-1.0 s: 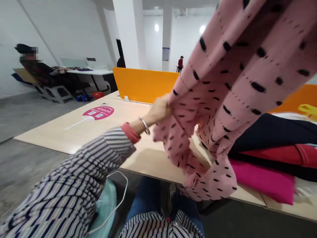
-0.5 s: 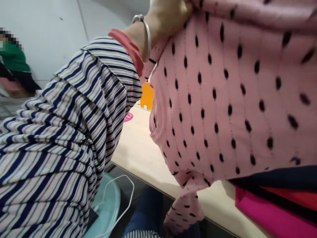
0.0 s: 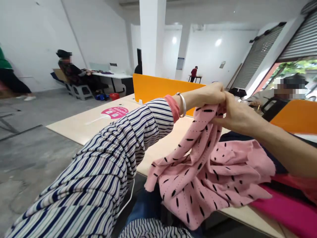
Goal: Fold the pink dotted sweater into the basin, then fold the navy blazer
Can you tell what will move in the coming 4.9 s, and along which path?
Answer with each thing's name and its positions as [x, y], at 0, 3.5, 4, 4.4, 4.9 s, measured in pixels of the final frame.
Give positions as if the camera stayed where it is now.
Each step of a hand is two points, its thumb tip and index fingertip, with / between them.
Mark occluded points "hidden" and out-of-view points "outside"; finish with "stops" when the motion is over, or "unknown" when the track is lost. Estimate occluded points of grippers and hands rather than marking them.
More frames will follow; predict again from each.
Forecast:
pink dotted sweater: [208, 169] [170, 143] [177, 153] [175, 150] [169, 150]
left hand: [221, 104]/[225, 99] [144, 83]/[144, 82] [156, 113]/[155, 113] [161, 115]/[161, 114] [196, 142]/[196, 140]
right hand: [214, 120]/[217, 99] [231, 101]/[233, 103] [209, 124]/[213, 127] [209, 130]/[215, 128] [200, 136]/[198, 134]

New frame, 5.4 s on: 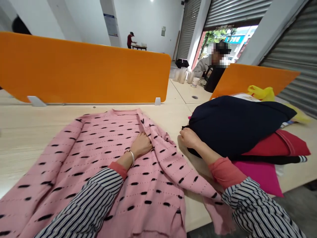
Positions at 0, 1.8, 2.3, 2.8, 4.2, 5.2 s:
pink dotted sweater: [116, 169] [126, 172] [126, 170] [121, 171] [135, 171] [138, 170]
left hand: [153, 141]/[153, 139] [157, 142]/[157, 136] [157, 141]/[157, 136] [156, 142]/[156, 136] [103, 122]/[99, 122] [74, 140]/[72, 133]

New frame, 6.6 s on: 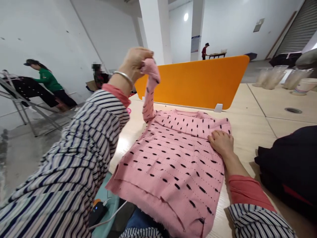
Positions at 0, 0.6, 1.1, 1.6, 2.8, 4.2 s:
pink dotted sweater: [173, 162] [179, 159] [174, 158] [175, 161] [174, 171] [170, 164]
left hand: [153, 57]/[154, 57] [169, 121]/[168, 119] [156, 129]/[157, 128] [134, 151]/[136, 144] unknown

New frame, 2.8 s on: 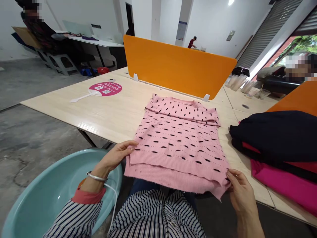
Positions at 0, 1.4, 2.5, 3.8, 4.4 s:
pink dotted sweater: [179, 140] [181, 134] [178, 134] [186, 130] [161, 129]
right hand: [226, 173]/[227, 171] [228, 123]/[226, 122] [202, 130]/[201, 129] [218, 110]/[218, 107] [156, 120]/[158, 118]

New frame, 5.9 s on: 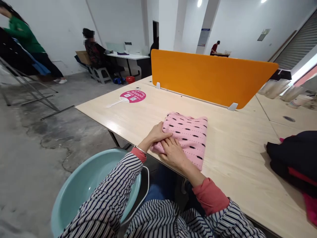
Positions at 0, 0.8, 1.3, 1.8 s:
pink dotted sweater: [186, 138] [144, 130] [92, 159] [114, 192]
left hand: [171, 134]/[165, 126] [136, 110]/[132, 104] [50, 157]/[63, 150] [99, 173]/[94, 179]

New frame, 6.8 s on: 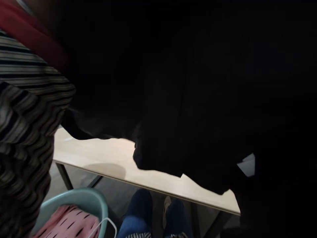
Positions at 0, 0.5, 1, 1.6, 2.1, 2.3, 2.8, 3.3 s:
navy blazer: hidden [202, 104] [198, 148] [184, 155] [183, 155] [186, 163] [186, 164] [182, 148]

